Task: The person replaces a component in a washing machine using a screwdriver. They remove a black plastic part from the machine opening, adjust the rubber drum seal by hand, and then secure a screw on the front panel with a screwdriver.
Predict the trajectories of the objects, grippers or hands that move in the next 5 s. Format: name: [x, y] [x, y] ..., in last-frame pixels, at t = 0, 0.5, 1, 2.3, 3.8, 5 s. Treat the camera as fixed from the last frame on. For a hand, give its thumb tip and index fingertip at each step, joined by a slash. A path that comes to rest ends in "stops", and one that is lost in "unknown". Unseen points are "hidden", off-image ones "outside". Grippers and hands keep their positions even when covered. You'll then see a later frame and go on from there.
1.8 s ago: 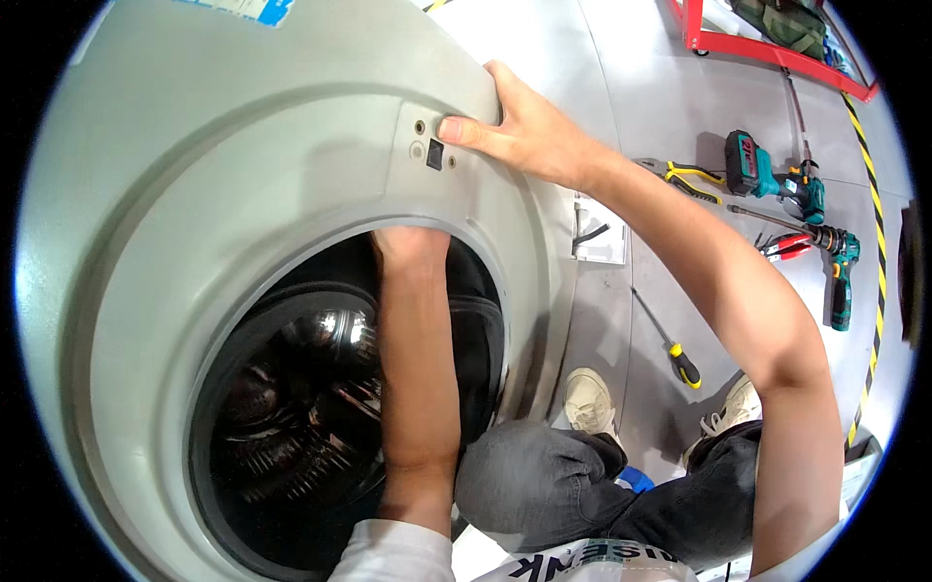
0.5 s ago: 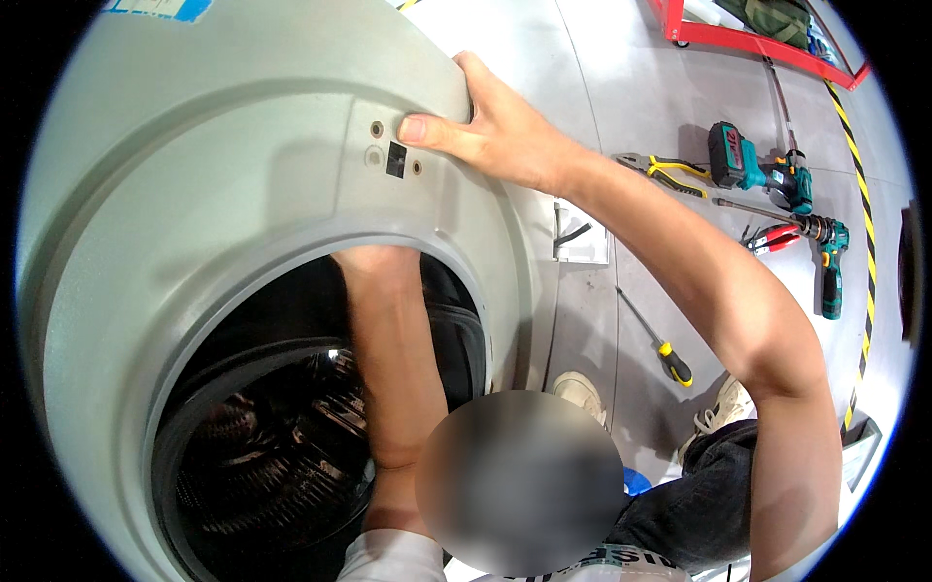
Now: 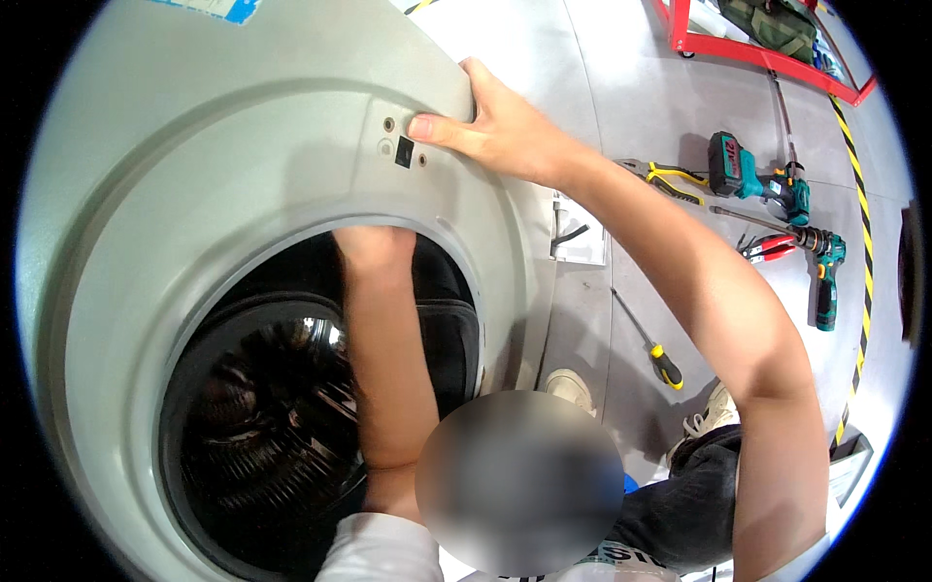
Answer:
black plastic door lock: hidden [385, 210] [384, 265] [377, 257] [371, 268] hidden
thin white plastic pull cord: hidden hidden hidden [409, 220] [570, 207] [558, 204]
left hand: [312, 143]/[348, 102] [353, 145]/[368, 118] [365, 266]/[347, 230] [348, 262]/[331, 228] [325, 249]/[331, 231] [339, 212]/[308, 206]
right hand: [410, 138]/[452, 91] [431, 125]/[469, 77] [458, 246]/[458, 226] [445, 248]/[432, 233] [583, 232]/[585, 212] [565, 203]/[566, 209]

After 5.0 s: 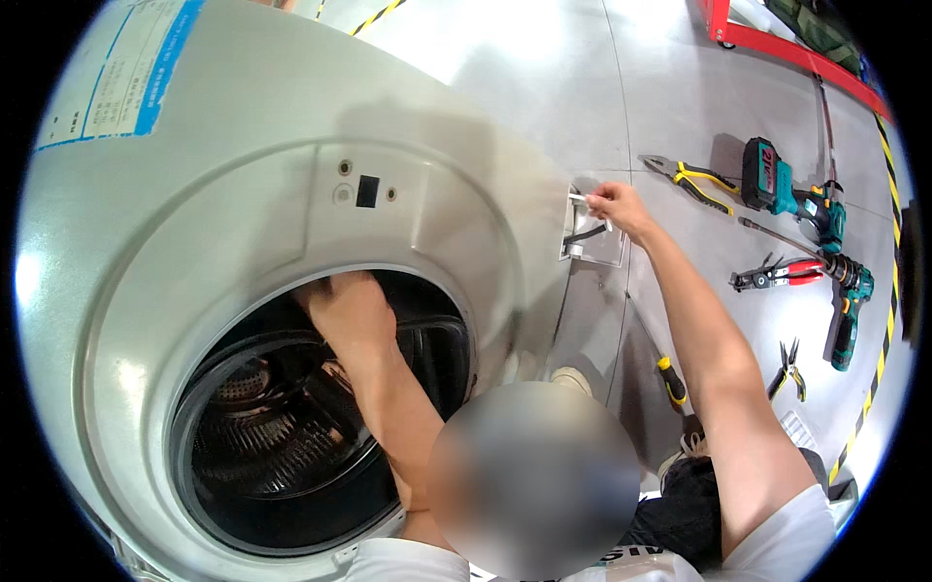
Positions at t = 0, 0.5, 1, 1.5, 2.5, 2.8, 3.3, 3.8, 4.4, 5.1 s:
left hand: [328, 228]/[304, 216] [339, 211]/[316, 192] [313, 224]/[322, 188] [271, 229]/[298, 188] [267, 215]/[300, 170] [257, 224]/[296, 166] [253, 227]/[291, 172] [268, 200]/[305, 156] [318, 166]/[341, 137] [318, 168]/[345, 140]
right hand: [587, 198]/[589, 204] [585, 200]/[585, 205] [586, 201]/[584, 204] [582, 202]/[581, 203] [580, 203]/[580, 203] [580, 203]/[581, 201] [570, 160]/[585, 144] [475, 93]/[467, 114] [475, 93]/[465, 115] [474, 98]/[471, 126]

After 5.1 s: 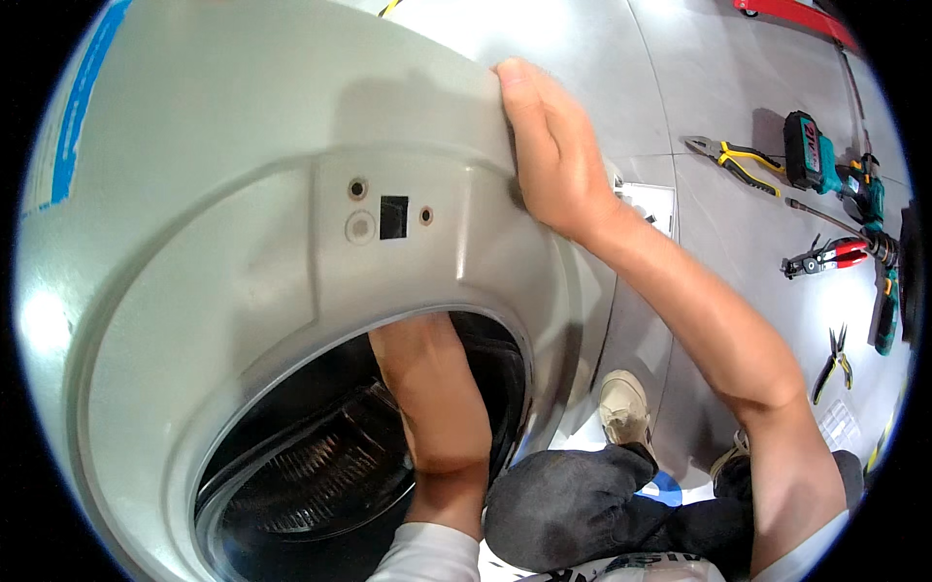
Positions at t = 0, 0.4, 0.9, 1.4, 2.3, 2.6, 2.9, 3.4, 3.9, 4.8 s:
left hand: [329, 179]/[357, 143] [329, 175]/[359, 139] [342, 163]/[373, 124] [324, 195]/[353, 155] [270, 223]/[312, 170] [270, 234]/[321, 164] [274, 233]/[327, 159] [285, 217]/[353, 148] [298, 207]/[370, 140] [293, 199]/[378, 129]
right hand: [511, 78]/[509, 113] [527, 68]/[525, 106] [529, 77]/[523, 106] [419, 279]/[446, 192] [438, 237]/[452, 169] [437, 243]/[443, 159] [433, 244]/[441, 163] [430, 237]/[440, 162] [434, 229]/[442, 155] [437, 239]/[450, 157]

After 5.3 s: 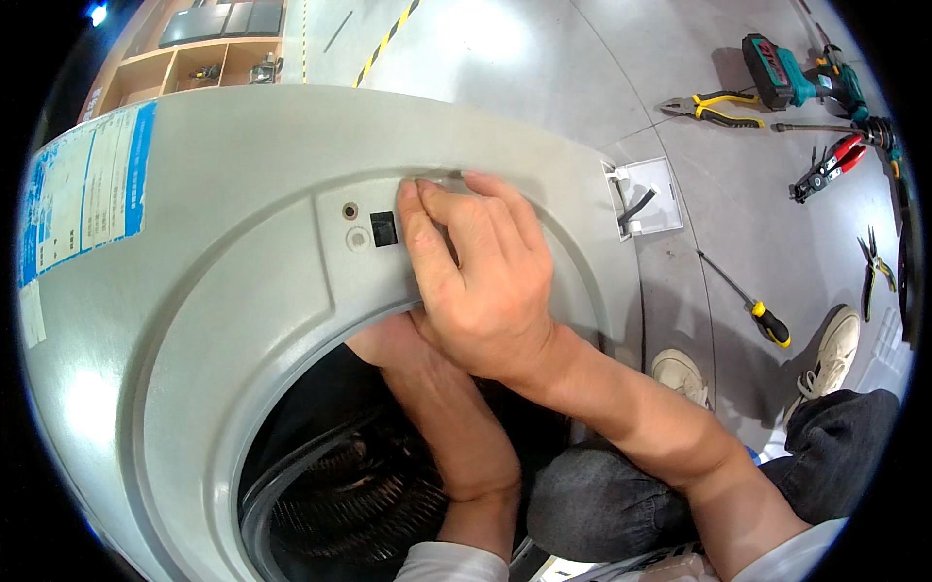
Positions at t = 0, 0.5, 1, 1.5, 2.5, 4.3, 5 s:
left hand: [310, 251]/[365, 179] [308, 256]/[359, 184] [321, 259]/[357, 198] [380, 206]/[389, 176] [351, 196]/[342, 167] unknown
right hand: [430, 242]/[416, 188] [421, 234]/[413, 192] [451, 283]/[430, 197] [442, 253]/[442, 188] [505, 416]/[461, 381] [398, 286]/[439, 216] [411, 276]/[451, 205]

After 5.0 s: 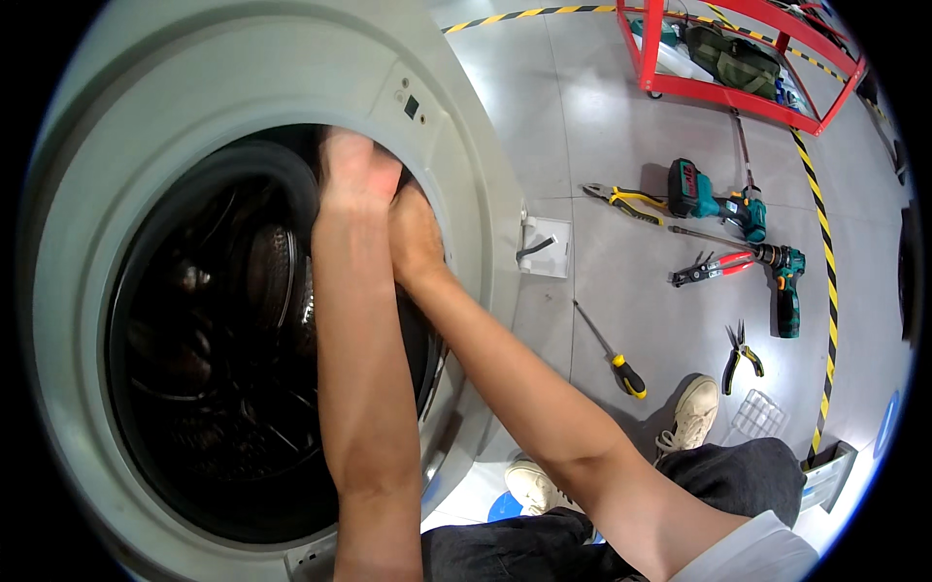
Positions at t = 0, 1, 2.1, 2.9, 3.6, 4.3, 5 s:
right hand: [363, 184]/[414, 158] [355, 183]/[398, 182] [359, 193]/[396, 190] [357, 210]/[403, 181] [369, 220]/[412, 177] [403, 257]/[415, 212] [417, 208]/[436, 132]

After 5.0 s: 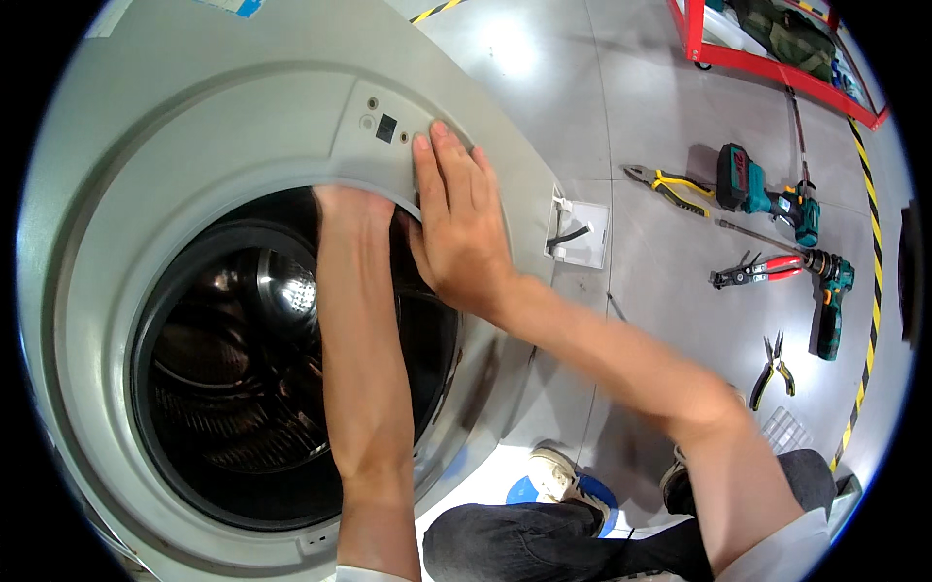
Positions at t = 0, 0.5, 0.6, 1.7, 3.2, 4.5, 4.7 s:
left hand: [297, 109]/[345, 74] [290, 133]/[328, 104] [294, 138]/[328, 113] [338, 145]/[354, 117] [339, 130]/[359, 103] [317, 112]/[351, 85] [321, 104]/[353, 82]
right hand: [422, 219]/[429, 142] [435, 237]/[423, 150] [432, 239]/[423, 152] [442, 223]/[434, 138] [441, 232]/[431, 145] unknown

